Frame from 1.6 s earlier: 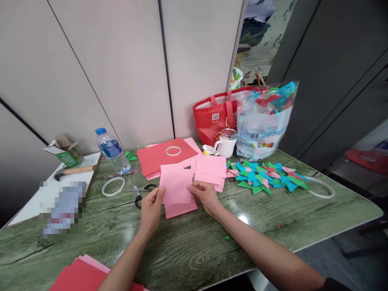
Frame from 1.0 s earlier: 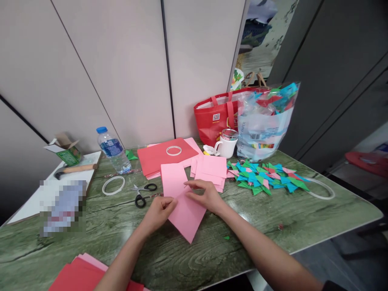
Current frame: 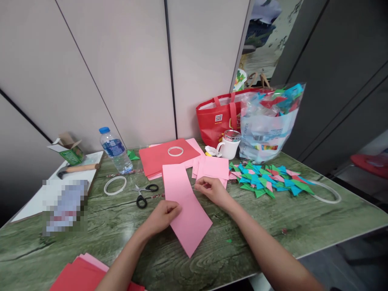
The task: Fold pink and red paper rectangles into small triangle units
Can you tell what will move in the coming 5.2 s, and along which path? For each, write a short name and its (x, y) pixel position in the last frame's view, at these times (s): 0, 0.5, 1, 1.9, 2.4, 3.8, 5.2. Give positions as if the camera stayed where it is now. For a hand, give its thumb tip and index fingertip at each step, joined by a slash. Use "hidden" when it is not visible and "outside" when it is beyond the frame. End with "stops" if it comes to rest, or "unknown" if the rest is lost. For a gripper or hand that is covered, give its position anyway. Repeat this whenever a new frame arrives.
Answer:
pink paper sheet: (190, 223) (184, 216) (189, 199) (211, 168) stops
pink paper sheet: (176, 181) (176, 181) (176, 181) (179, 188) (178, 184) (177, 183) (177, 206)
left hand: (184, 208)/(171, 216) (176, 199)/(167, 210) (174, 202)/(172, 211) (184, 213)/(183, 206) (168, 191)/(166, 186) (172, 195)/(169, 189) (170, 192)/(164, 182)
right hand: (195, 189)/(194, 190) (188, 200)/(198, 203) (195, 186)/(197, 191) (190, 197)/(188, 192) (187, 199)/(186, 200) (191, 190)/(188, 191) (188, 207)/(187, 206)

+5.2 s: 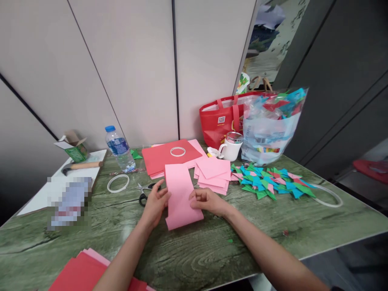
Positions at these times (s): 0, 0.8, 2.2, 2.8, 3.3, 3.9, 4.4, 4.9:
left hand: (173, 190)/(167, 180) (173, 189)/(171, 180) (180, 195)/(178, 187) (179, 193)/(176, 188) (178, 193)/(175, 186) (177, 193)/(176, 187) (177, 193)/(176, 188) (180, 196)/(179, 191)
right hand: (191, 205)/(190, 204) (193, 190)/(193, 189) (194, 188)/(192, 182) (195, 188)/(193, 182) (195, 188)/(193, 181) (194, 187)/(194, 181) (194, 187)/(194, 183) (193, 192)/(190, 189)

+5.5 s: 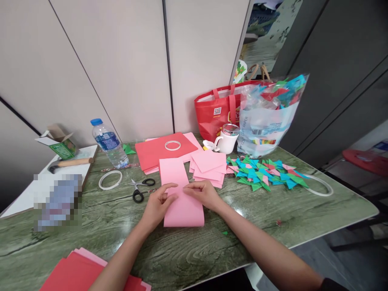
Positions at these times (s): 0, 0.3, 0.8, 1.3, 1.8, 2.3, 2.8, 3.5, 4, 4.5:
pink paper sheet: (183, 207) (184, 207) (183, 206) (180, 189) (181, 189) (184, 187) stops
left hand: (177, 196)/(178, 189) (178, 196)/(179, 190) (177, 193)/(176, 186) (182, 196)/(181, 191) (179, 194)/(179, 193) (177, 192)/(176, 192) (175, 192)/(177, 188) (170, 187)/(174, 187) (173, 189)/(177, 193) (182, 196)/(182, 203)
right hand: (185, 191)/(181, 191) (185, 191)/(182, 192) (186, 189)/(185, 193) (192, 179)/(189, 180) (193, 177)/(191, 179) (195, 175)/(194, 179) (194, 177)/(193, 180) (195, 176)/(193, 179) stops

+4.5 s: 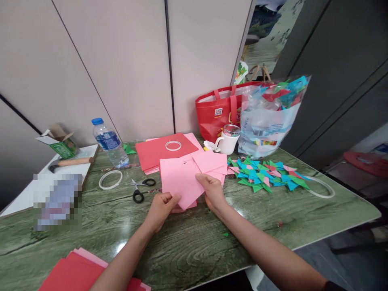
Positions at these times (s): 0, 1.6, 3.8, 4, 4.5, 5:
pink paper sheet: (186, 188) (178, 185) (208, 170) (211, 161) stops
pink paper sheet: (169, 167) (169, 167) (169, 167) (169, 167) (175, 184) (174, 180)
left hand: (182, 196)/(182, 204) (168, 186)/(168, 198) (174, 196)/(175, 195) (182, 219)/(183, 193) (178, 201)/(181, 203) (154, 180)/(154, 182)
right hand: (197, 176)/(196, 177) (191, 182)/(190, 183) (217, 162)/(218, 162) (224, 161)/(234, 158) (182, 203)/(179, 197) (186, 191)/(184, 195)

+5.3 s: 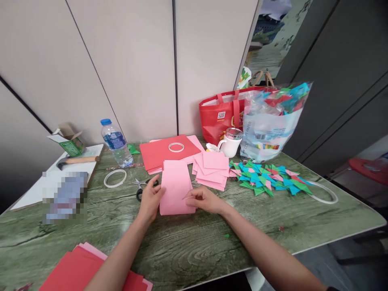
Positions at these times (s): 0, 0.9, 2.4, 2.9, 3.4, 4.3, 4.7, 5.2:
pink paper sheet: (177, 191) (182, 198) (184, 201) (185, 200) (185, 200) (184, 202) (186, 187) (185, 188)
left hand: (169, 186)/(161, 175) (175, 189)/(174, 178) (175, 191)/(174, 185) (174, 190)/(174, 184) (175, 190)/(174, 185) (178, 192)/(177, 183) (185, 200)/(183, 186) (184, 196)/(184, 195)
right hand: (186, 201)/(184, 205) (190, 188)/(186, 183) (190, 189)/(186, 183) (190, 190)/(187, 183) (189, 189)/(187, 182) (189, 190)/(188, 193) (198, 177)/(196, 180) (197, 178)/(196, 181)

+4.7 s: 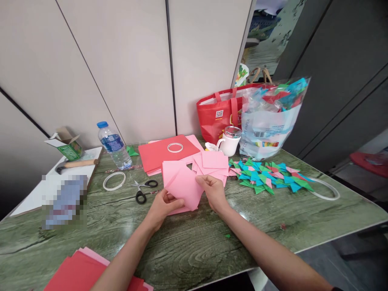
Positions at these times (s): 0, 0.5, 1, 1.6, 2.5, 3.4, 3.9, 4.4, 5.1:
pink paper sheet: (185, 188) (184, 190) (185, 190) (186, 187) (190, 192) (188, 195) (188, 193) (189, 196) (194, 231)
left hand: (184, 202)/(182, 187) (183, 197)/(184, 197) (181, 196)/(180, 197) (180, 194)/(178, 189) (182, 197)/(182, 200) (172, 188)/(172, 178) (170, 187)/(170, 177) unknown
right hand: (197, 178)/(195, 181) (196, 178)/(195, 182) (198, 177)/(197, 182) (198, 178)/(197, 180) (197, 178)/(196, 178) (196, 179)/(194, 180) (195, 180)/(193, 180) (198, 177)/(196, 177) (187, 198)/(187, 202)

